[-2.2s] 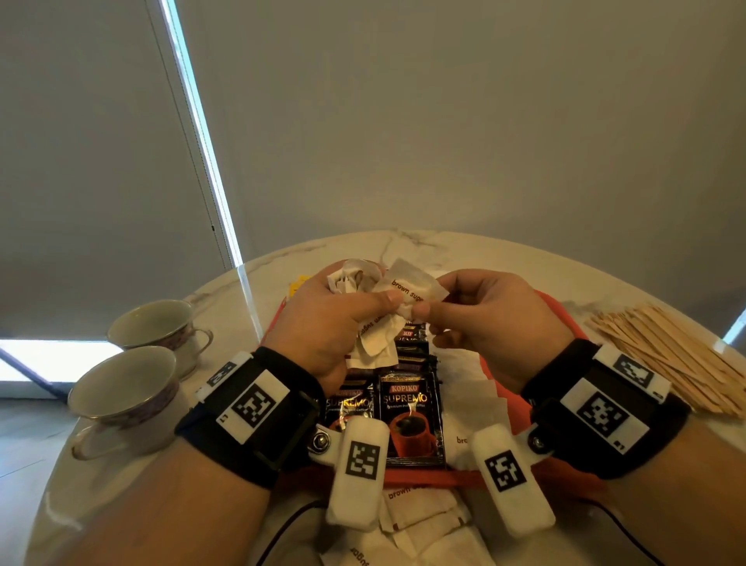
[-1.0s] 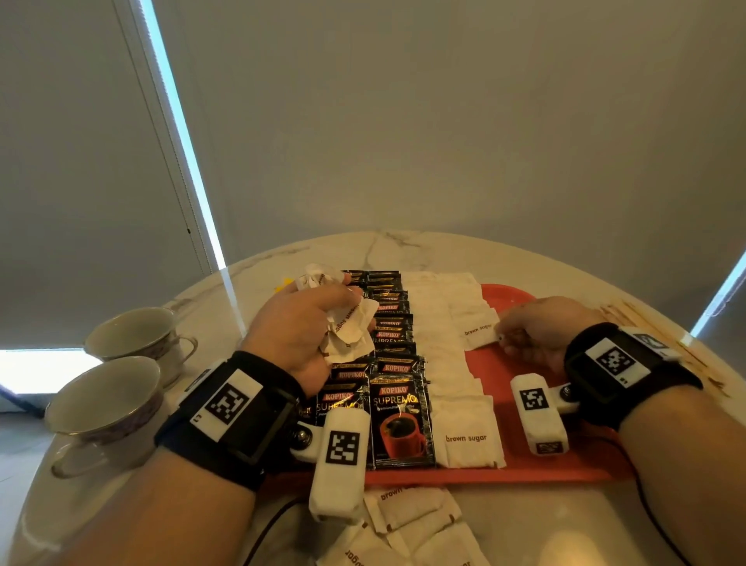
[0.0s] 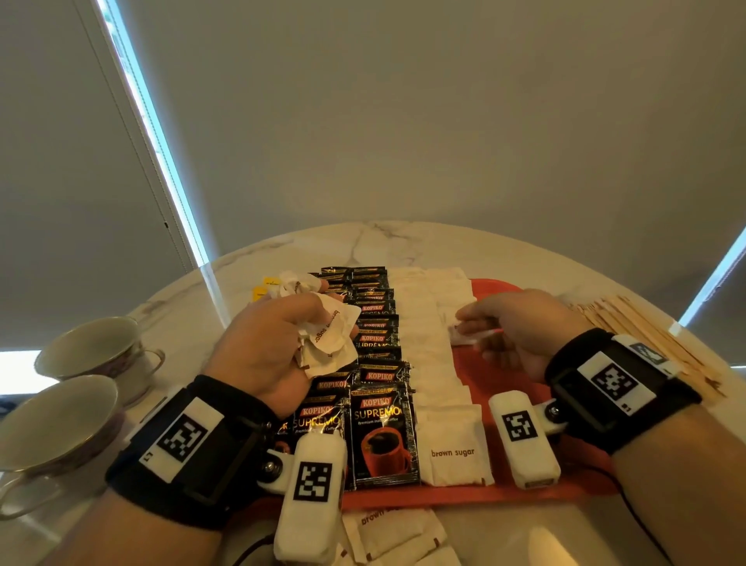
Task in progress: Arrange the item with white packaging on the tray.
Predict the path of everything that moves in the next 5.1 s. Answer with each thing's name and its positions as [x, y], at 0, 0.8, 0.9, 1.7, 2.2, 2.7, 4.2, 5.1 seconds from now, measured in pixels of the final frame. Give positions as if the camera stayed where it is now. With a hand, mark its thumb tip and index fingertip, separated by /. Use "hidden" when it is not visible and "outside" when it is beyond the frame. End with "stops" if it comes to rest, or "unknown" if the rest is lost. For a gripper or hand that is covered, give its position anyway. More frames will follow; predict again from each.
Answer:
bunch of white sugar packets: [323, 327] [347, 336] [342, 340] [334, 343] [324, 339] [321, 338] [334, 340] [325, 329]
white brown-sugar packet: hidden [397, 294] [404, 301] [390, 303] [483, 335] [473, 340] stops
white brown-sugar packet: hidden hidden hidden hidden hidden hidden [388, 303] [469, 306]
left hand: [327, 319]/[334, 284] [385, 334]/[383, 300] [387, 320]/[381, 300] [367, 305]/[367, 304] [350, 298]/[348, 302] [343, 296]/[344, 297] [358, 277]/[367, 286] [352, 289]/[353, 291]
right hand: [465, 314]/[458, 320] [420, 274]/[415, 281] [422, 274]/[415, 280] [409, 287]/[408, 288] [499, 328]/[496, 321] [496, 317]/[493, 314] [401, 302]/[399, 297] [484, 319]/[492, 309]

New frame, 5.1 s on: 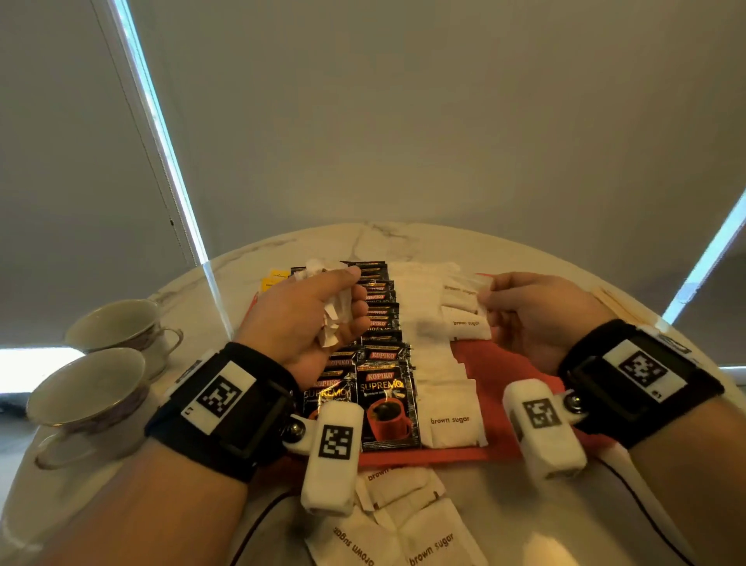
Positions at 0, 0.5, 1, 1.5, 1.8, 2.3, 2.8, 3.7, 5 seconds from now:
bunch of white sugar packets: [333, 309] [330, 313] [332, 314] [332, 309] [331, 308] [350, 305] [354, 304] [352, 305] [340, 313]
white brown-sugar packet: [464, 292] [473, 330] [471, 333] [470, 332] [470, 332] hidden hidden hidden hidden
white brown-sugar packet: hidden hidden hidden hidden hidden hidden [407, 304] [404, 307] [474, 342]
left hand: [358, 272]/[359, 275] [356, 271]/[354, 273] [358, 273]/[357, 274] [351, 276]/[356, 273] [347, 281]/[355, 273] [364, 285]/[384, 278] [389, 296]/[394, 287] [390, 312]/[387, 297] [366, 276]/[372, 279]
right hand: [478, 303]/[484, 293] [494, 337]/[490, 331] [492, 329]/[493, 327] [483, 298]/[484, 306] [485, 281]/[484, 284] [409, 265]/[406, 265] [415, 291]/[413, 296] [398, 322]/[403, 322] [496, 343]/[491, 337]

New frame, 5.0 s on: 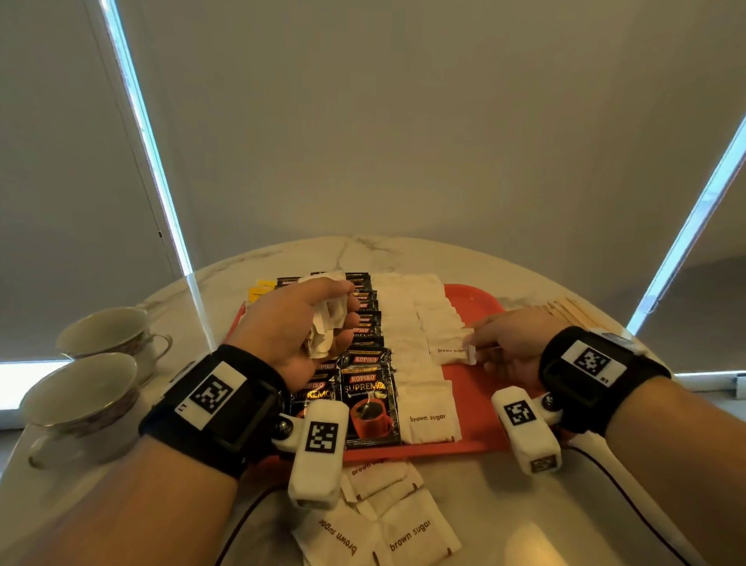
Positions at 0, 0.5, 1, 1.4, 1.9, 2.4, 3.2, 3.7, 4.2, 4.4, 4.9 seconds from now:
bunch of white sugar packets: [325, 320] [329, 321] [340, 331] [338, 339] [336, 344] [332, 326] [329, 325] [335, 332] [338, 350] [339, 361] [335, 363]
white brown-sugar packet: hidden hidden [355, 288] [378, 303] [377, 308] [454, 338] [455, 357] [447, 358] stops
white brown-sugar packet: hidden hidden hidden hidden hidden hidden hidden hidden [361, 310] [383, 319] [381, 310]
left hand: [350, 285]/[355, 287] [344, 297]/[355, 290] [360, 300]/[362, 291] [370, 301]/[369, 296] [367, 297]/[370, 299] [349, 294]/[351, 293] [345, 297]/[346, 299] [343, 314]/[351, 292] [366, 292]/[365, 298] [377, 313]/[378, 305] [372, 314]/[374, 307]
right hand: [471, 348]/[467, 342] [448, 337]/[444, 341] [365, 291]/[368, 298] [392, 299]/[389, 303] [396, 298]/[391, 297] [474, 335]/[467, 332] [470, 345]/[469, 339] [445, 335]/[439, 341] [382, 304]/[385, 307] [395, 291]/[390, 295] [394, 306]/[393, 300]

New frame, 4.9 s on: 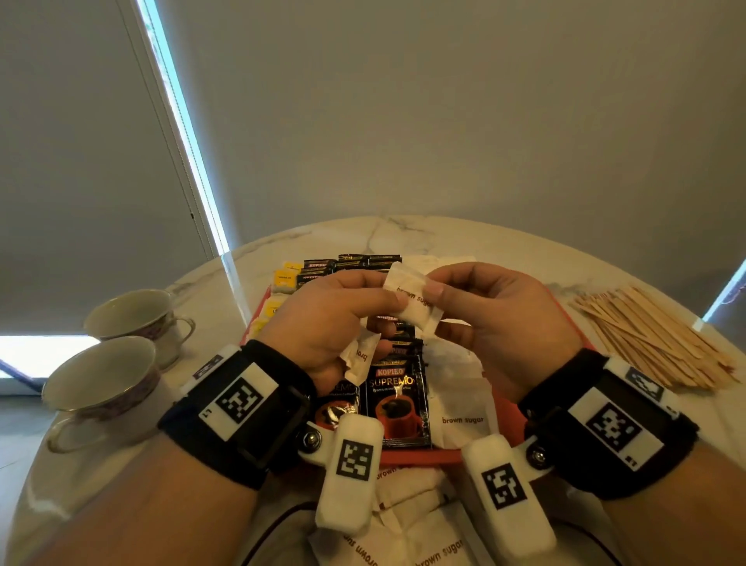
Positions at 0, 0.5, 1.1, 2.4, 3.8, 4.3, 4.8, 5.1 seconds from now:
bunch of white sugar packets: [360, 354] [345, 330] [348, 330] hidden hidden hidden hidden hidden
white brown-sugar packet: [411, 296] [490, 320] [503, 360] hidden hidden hidden hidden hidden
white brown-sugar packet: hidden hidden hidden [416, 308] [519, 371] [514, 374] stops
white brown-sugar packet: hidden hidden hidden [354, 327] [354, 322] [352, 321] [410, 287] [439, 264]
left hand: [402, 301]/[404, 293] [358, 298]/[363, 285] [347, 319]/[352, 275] [370, 292]/[391, 275] [356, 288]/[369, 278] [356, 286]/[371, 279] [414, 302]/[401, 258] [448, 286]/[412, 265]
right hand: [427, 292]/[426, 286] [512, 315]/[499, 307] [522, 355]/[508, 347] [424, 284]/[414, 285] [516, 357]/[507, 353] [501, 340]/[505, 345] [433, 300]/[431, 317] [435, 293]/[437, 298]

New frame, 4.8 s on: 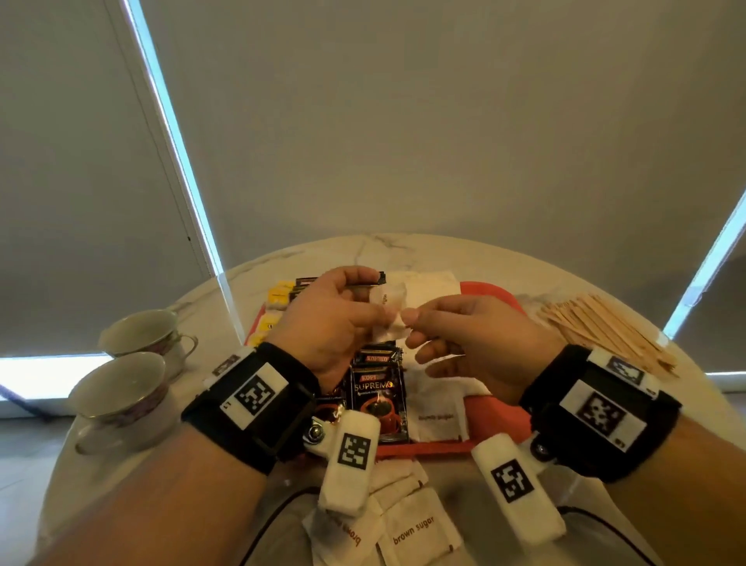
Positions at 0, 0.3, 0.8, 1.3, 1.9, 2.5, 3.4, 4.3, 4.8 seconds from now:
white brown-sugar packet: [387, 303] [408, 285] [450, 324] [482, 384] [480, 391] stops
pile of white sugar packets: [386, 517] [386, 517] [386, 517] [386, 517] [386, 517] [386, 517] [381, 541] [378, 397] [376, 321]
left hand: [390, 316]/[379, 278] [414, 303]/[386, 285] [437, 323]/[433, 295] [451, 407]/[455, 396] [460, 429]/[468, 401] [426, 384]/[430, 378] outside/[331, 555] [314, 411]/[326, 399] [379, 275]/[403, 293]
right hand: [403, 315]/[404, 330] [405, 310]/[409, 313] [465, 316]/[465, 314] [496, 376]/[496, 380] [494, 351]/[487, 354] [482, 266]/[486, 285] outside/[379, 498] [378, 435]/[368, 393] [371, 324]/[374, 315]

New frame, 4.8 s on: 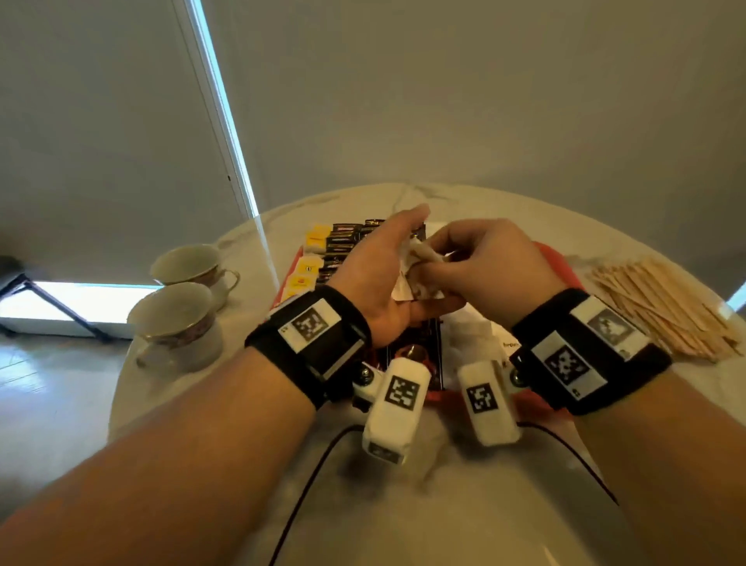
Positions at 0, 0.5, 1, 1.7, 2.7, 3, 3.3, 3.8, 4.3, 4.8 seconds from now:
pile of white sugar packets: [416, 270] [427, 237] [411, 251] [414, 254] [398, 248] [403, 251] [435, 272] [430, 275] [437, 286] [427, 283]
white brown-sugar packet: hidden hidden [446, 228] [454, 249] [529, 354] [523, 356] [532, 359] [532, 359] [532, 359] hidden
white brown-sugar packet: hidden hidden hidden hidden hidden hidden [479, 287] [486, 283] [521, 320] [529, 365]
left hand: [426, 219]/[448, 242] [441, 248]/[458, 211] [440, 240]/[445, 242] [443, 247]/[433, 239] [425, 247]/[425, 236] [421, 254]/[426, 237] [469, 277]/[468, 257] [471, 264]/[465, 259] [483, 299]/[478, 285] [468, 283]/[463, 274]
right hand: [415, 270]/[418, 260] [451, 232]/[460, 220] [440, 250]/[448, 241] [464, 242]/[462, 244] [524, 344]/[530, 330] [520, 334]/[516, 340] [499, 292]/[497, 296] [508, 268]/[508, 288] [530, 315]/[530, 303] [536, 349]/[535, 339]

